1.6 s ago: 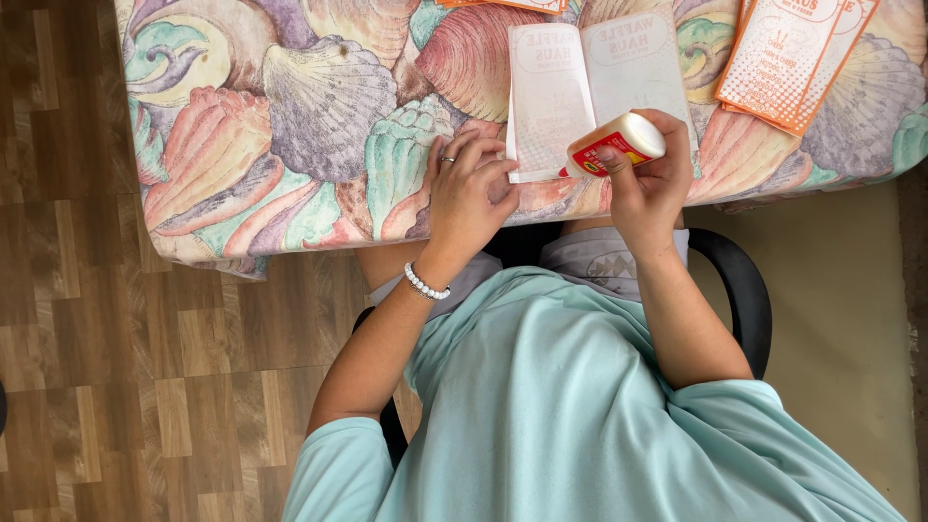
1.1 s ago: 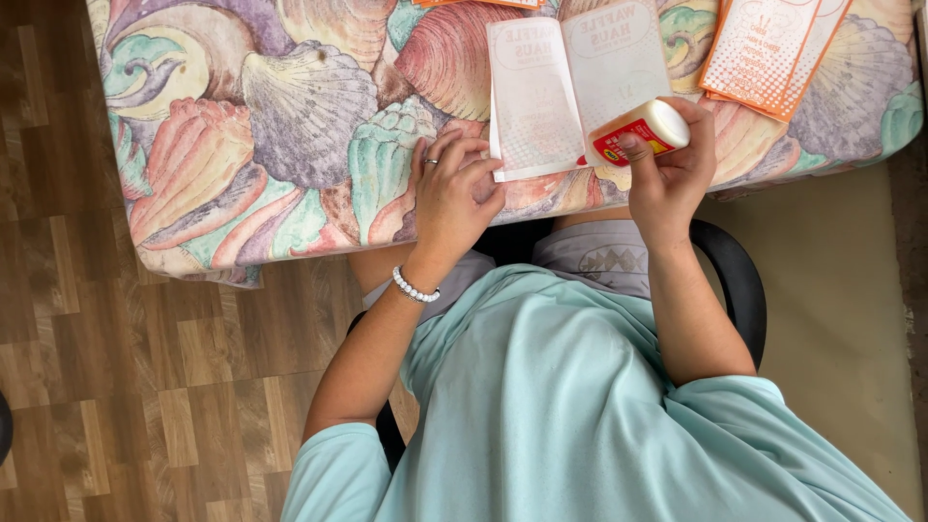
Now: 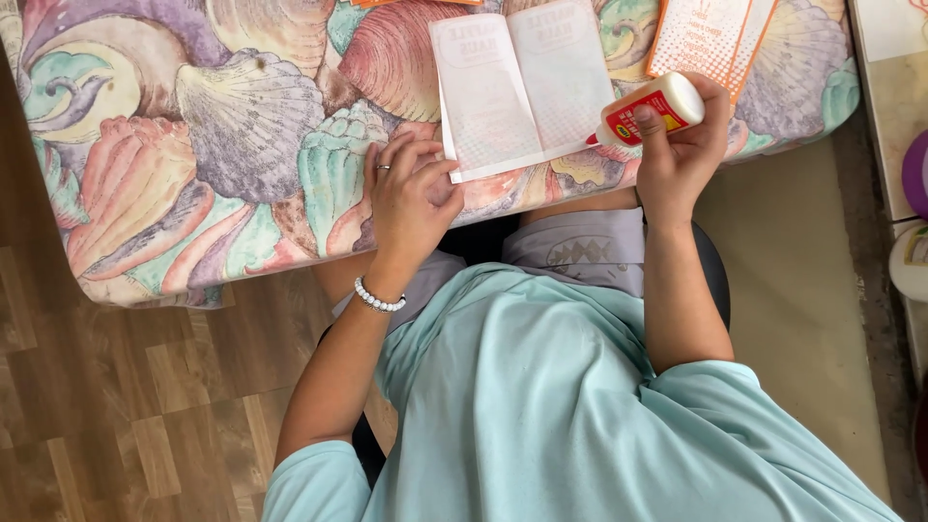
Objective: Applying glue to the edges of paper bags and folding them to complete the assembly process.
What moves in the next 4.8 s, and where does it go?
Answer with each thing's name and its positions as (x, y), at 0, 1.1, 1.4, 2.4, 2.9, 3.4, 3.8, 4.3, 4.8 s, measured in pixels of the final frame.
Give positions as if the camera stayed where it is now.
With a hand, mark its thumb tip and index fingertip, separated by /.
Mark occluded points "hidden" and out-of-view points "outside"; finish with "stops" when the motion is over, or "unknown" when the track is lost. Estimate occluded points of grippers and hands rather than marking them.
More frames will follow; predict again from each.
white glue bottle with red label: (650, 112) (779, 95) (767, 104) (595, 109) (502, 118) (489, 117) (484, 98) (479, 71) (472, 47)
left hand: (456, 183)/(458, 170) (441, 182)/(439, 146) (445, 172)/(450, 168) (454, 174)/(455, 163) (451, 180)/(425, 135) stops
right hand: (647, 103)/(679, 86) (812, 82)/(823, 72) (811, 93)/(808, 79) (607, 93)/(629, 72) (490, 109)/(510, 80) (475, 113)/(495, 79) (470, 94)/(490, 63) (467, 64)/(487, 32) (459, 38)/(480, 5)

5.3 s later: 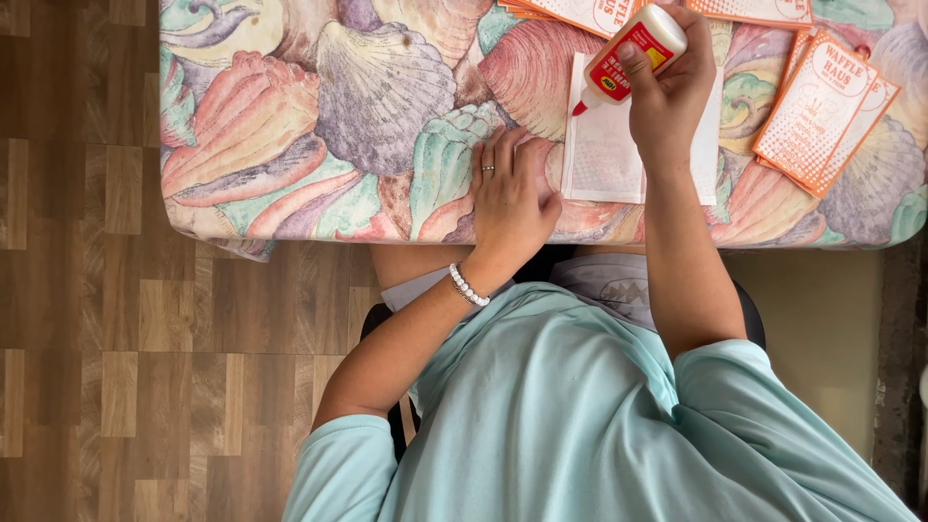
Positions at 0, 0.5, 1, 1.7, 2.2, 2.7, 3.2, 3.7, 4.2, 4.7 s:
white glue bottle with red label: (634, 55) (629, 24) outside (897, 123) outside outside stops
orange and white Waffle Haus paper bag: (644, 129) (638, 132) (635, 127) (645, 126) (611, 141) (607, 178) (623, 188) (626, 120) (594, 147) (642, 134)
left hand: (548, 195)/(543, 148) (548, 197)/(543, 146) (546, 195)/(542, 146) (617, 119)/(614, 60) (625, 136)/(663, 34) (601, 117)/(616, 65) (597, 157)/(601, 92) (587, 97)/(589, 83) (533, 122)/(539, 105) (543, 137)/(554, 121)
right hand: (624, 42)/(653, 21) (625, 10)/outside outside (890, 127)/(885, 115) (870, 214)/(918, 196) (862, 197)/outside (867, 198)/outside (868, 220)/outside outside (684, 243)/(659, 144)

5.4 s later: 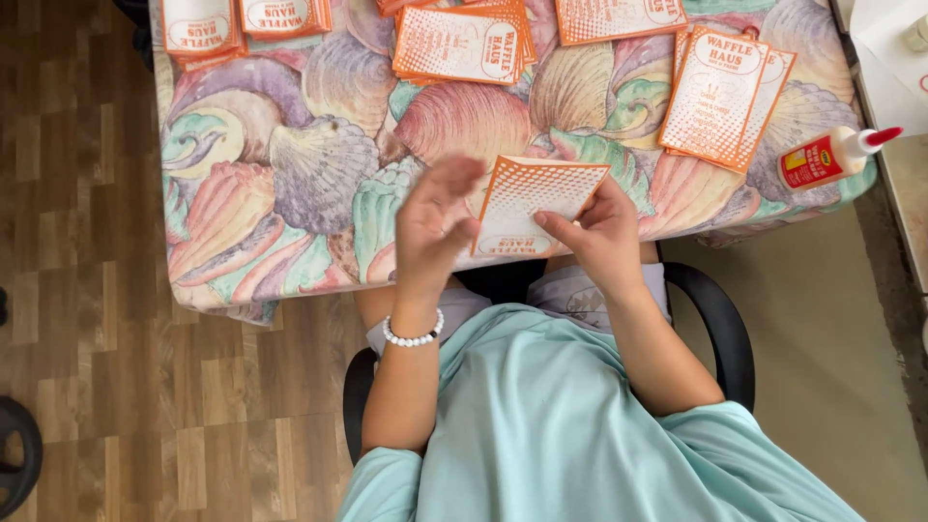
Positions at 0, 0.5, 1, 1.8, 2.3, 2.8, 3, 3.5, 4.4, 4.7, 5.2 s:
orange and white Waffle Haus paper bag: (532, 206) (531, 226) (527, 231) (530, 240) (534, 235) (535, 237) (538, 238) (537, 243) (532, 257) stops
left hand: (484, 223)/(457, 150) (510, 210)/(497, 194) (495, 205)/(490, 196) (495, 212)/(497, 207) (519, 236)/(500, 198) (538, 234)/(524, 197) (534, 235)/(515, 193) (511, 236)/(476, 189) (495, 246)/(449, 192) (496, 245)/(449, 186) (490, 239)/(441, 176)
right hand: (535, 218)/(561, 178) (558, 215)/(591, 156) (562, 206)/(593, 150) (578, 203)/(623, 138) (579, 212)/(638, 145) (548, 240)/(616, 144) (550, 238)/(616, 148) (558, 234)/(630, 145) (564, 238)/(622, 152) (565, 242)/(629, 148) (574, 237)/(645, 141)

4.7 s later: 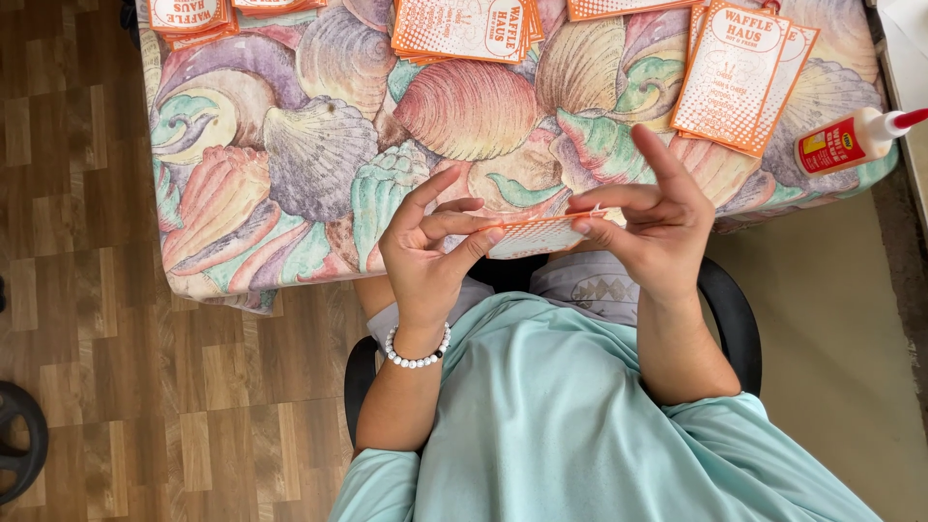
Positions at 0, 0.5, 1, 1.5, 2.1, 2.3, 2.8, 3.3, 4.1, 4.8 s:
orange and white Waffle Haus paper bag: (538, 236) (535, 241) (461, 215) (458, 220) (494, 237) (492, 231) (488, 237) (490, 240) (541, 228) (552, 215)
left hand: (503, 232)/(454, 169) (496, 225)/(445, 158) (428, 188)/(372, 137) (428, 202)/(379, 143) (464, 211)/(408, 136) (467, 203)/(412, 128) (462, 195)/(395, 117) (446, 197)/(389, 142) (503, 194)/(500, 190) (452, 197)/(446, 193)
right hand: (575, 228)/(645, 128) (584, 222)/(664, 120) (583, 243)/(583, 197) (641, 239)/(640, 208) (527, 211)/(607, 86) (537, 200)/(617, 80) (546, 217)/(601, 109) (544, 216)/(631, 104) (552, 204)/(639, 61) (629, 182)/(731, 79)

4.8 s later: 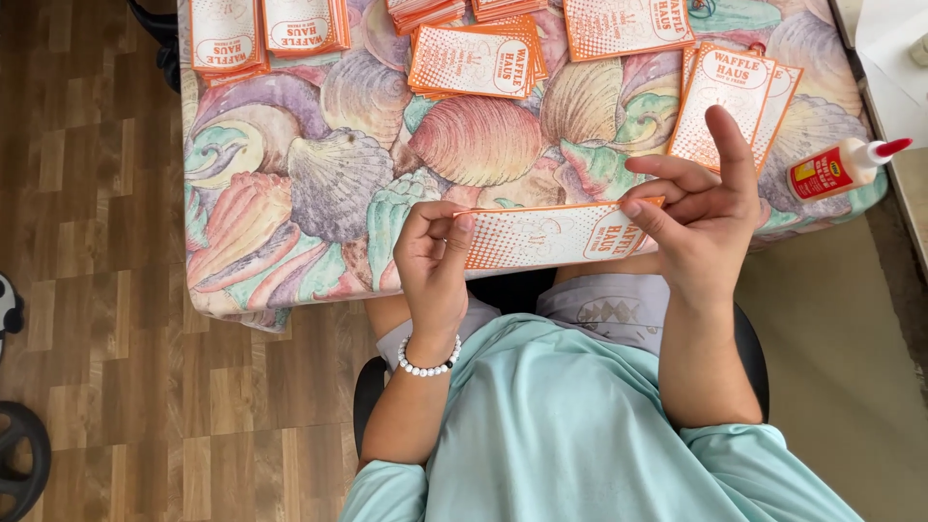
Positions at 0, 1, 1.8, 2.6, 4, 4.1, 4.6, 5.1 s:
orange and white Waffle Haus paper bag: (558, 235) (577, 243) (569, 204) (570, 257) (554, 243) (554, 243) (548, 212) (541, 210)
left hand: (466, 217)/(460, 214) (489, 225)/(492, 226) (501, 217)/(475, 182) (508, 242)/(476, 188) (456, 240)/(408, 199) (457, 236)/(412, 193) (442, 191)/(425, 153) (506, 234)/(501, 184)
right hand: (630, 206)/(719, 114) (648, 190)/(772, 104) (626, 204)/(789, 90) (602, 234)/(662, 130) (637, 212)/(774, 117) (634, 206)/(770, 111) (592, 169)/(640, 98) (555, 203)/(559, 145)

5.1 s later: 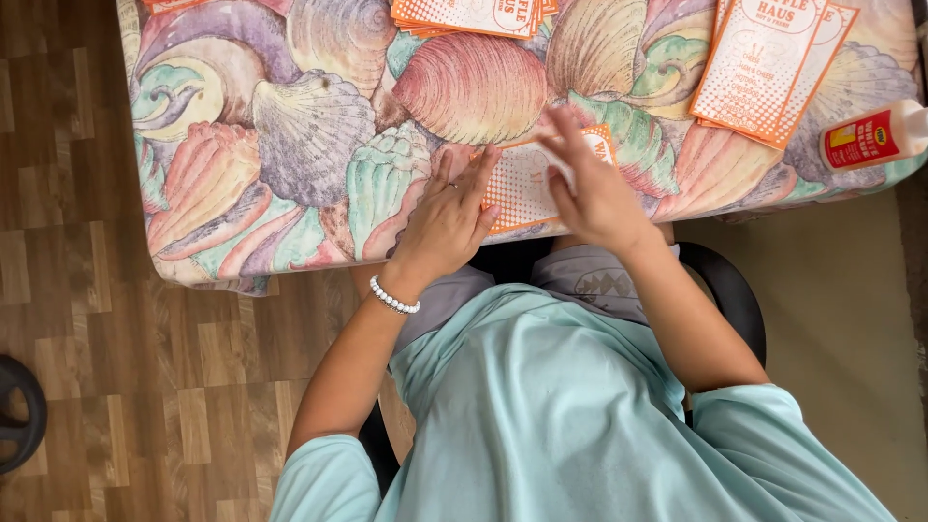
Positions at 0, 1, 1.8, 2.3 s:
orange and white Waffle Haus paper bag: (539, 181) (562, 174) (752, 58) (756, 47)
left hand: (499, 207)/(495, 150) (493, 216)/(488, 170) (572, 176)/(551, 145) (746, 54)/(730, 42)
right hand: (555, 172)/(563, 107) (670, 206)/(732, 154) (745, 96)/(861, 14) (794, 55)/(875, 33)

